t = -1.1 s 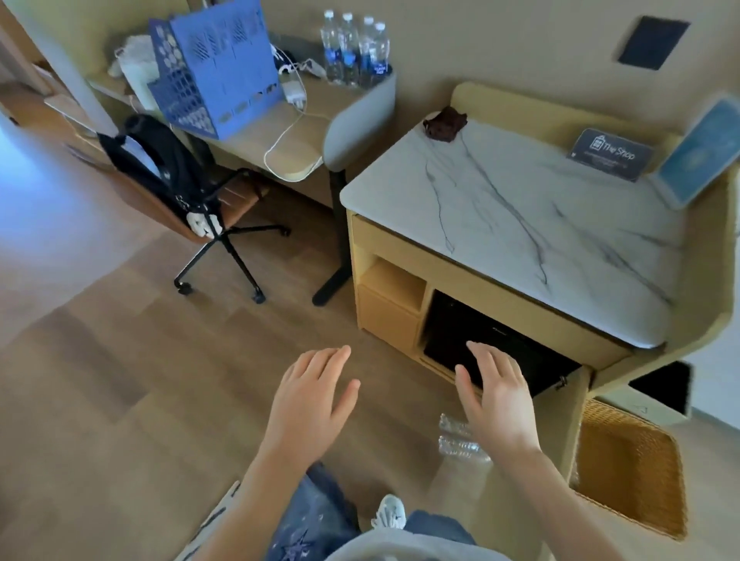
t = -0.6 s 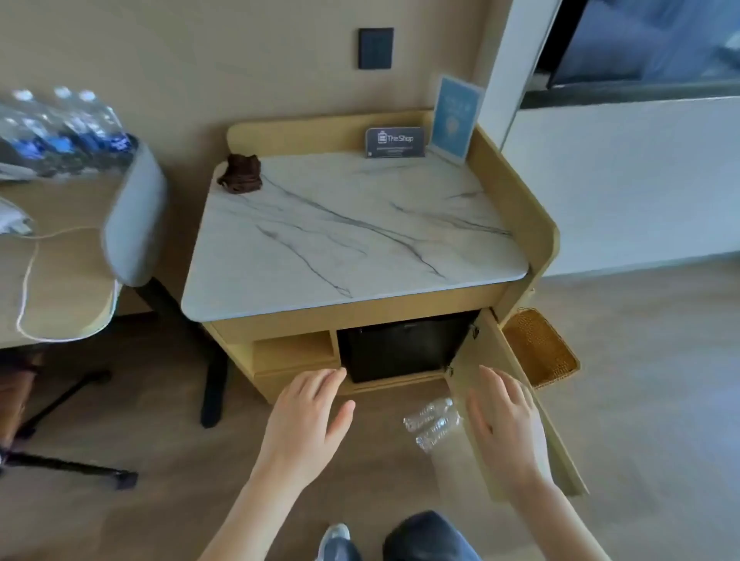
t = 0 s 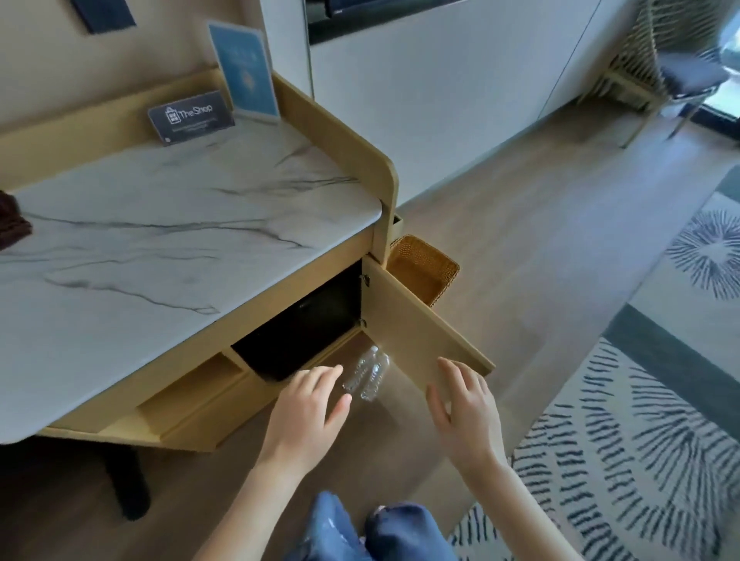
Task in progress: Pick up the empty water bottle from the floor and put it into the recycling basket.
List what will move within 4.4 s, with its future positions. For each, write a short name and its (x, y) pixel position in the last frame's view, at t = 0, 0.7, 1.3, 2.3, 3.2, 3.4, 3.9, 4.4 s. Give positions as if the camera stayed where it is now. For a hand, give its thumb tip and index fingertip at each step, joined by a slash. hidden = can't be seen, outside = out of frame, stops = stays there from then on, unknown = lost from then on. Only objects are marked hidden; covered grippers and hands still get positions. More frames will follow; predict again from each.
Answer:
empty clear plastic water bottle: (360, 370) (360, 370) (360, 370) (349, 377) (367, 271) (397, 273) (551, 357) outside
empty clear plastic water bottle: (375, 377) (375, 377) (373, 375) (374, 378) (424, 290) (455, 295) (624, 437) outside
left hand: (346, 395)/(338, 372) (360, 349)/(357, 338) (360, 374)/(350, 361) (348, 385)/(343, 389) (358, 299)/(361, 294) (381, 298)/(388, 288) (531, 384)/(523, 370) outside/(724, 484)
right hand: (433, 389)/(439, 364) (388, 356)/(397, 347) (370, 373)/(387, 369) (365, 384)/(374, 391) (400, 317)/(421, 317) (426, 316)/(447, 319) (573, 437)/(594, 451) outside

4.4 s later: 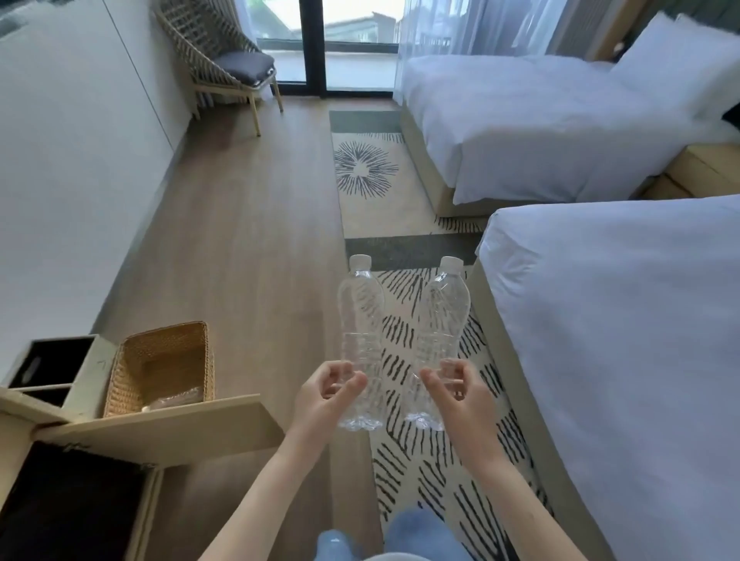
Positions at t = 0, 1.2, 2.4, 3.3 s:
empty clear plastic water bottle: (362, 344) (212, 159) (80, 301) (166, 381)
empty clear plastic water bottle: (437, 344) (248, 142) (83, 263) (168, 369)
left hand: (365, 377)/(357, 367) (224, 166)/(219, 176) (94, 286)/(102, 309) (174, 372)/(178, 385)
right hand: (422, 370)/(435, 364) (250, 153)/(256, 158) (92, 257)/(108, 261) (174, 368)/(176, 364)

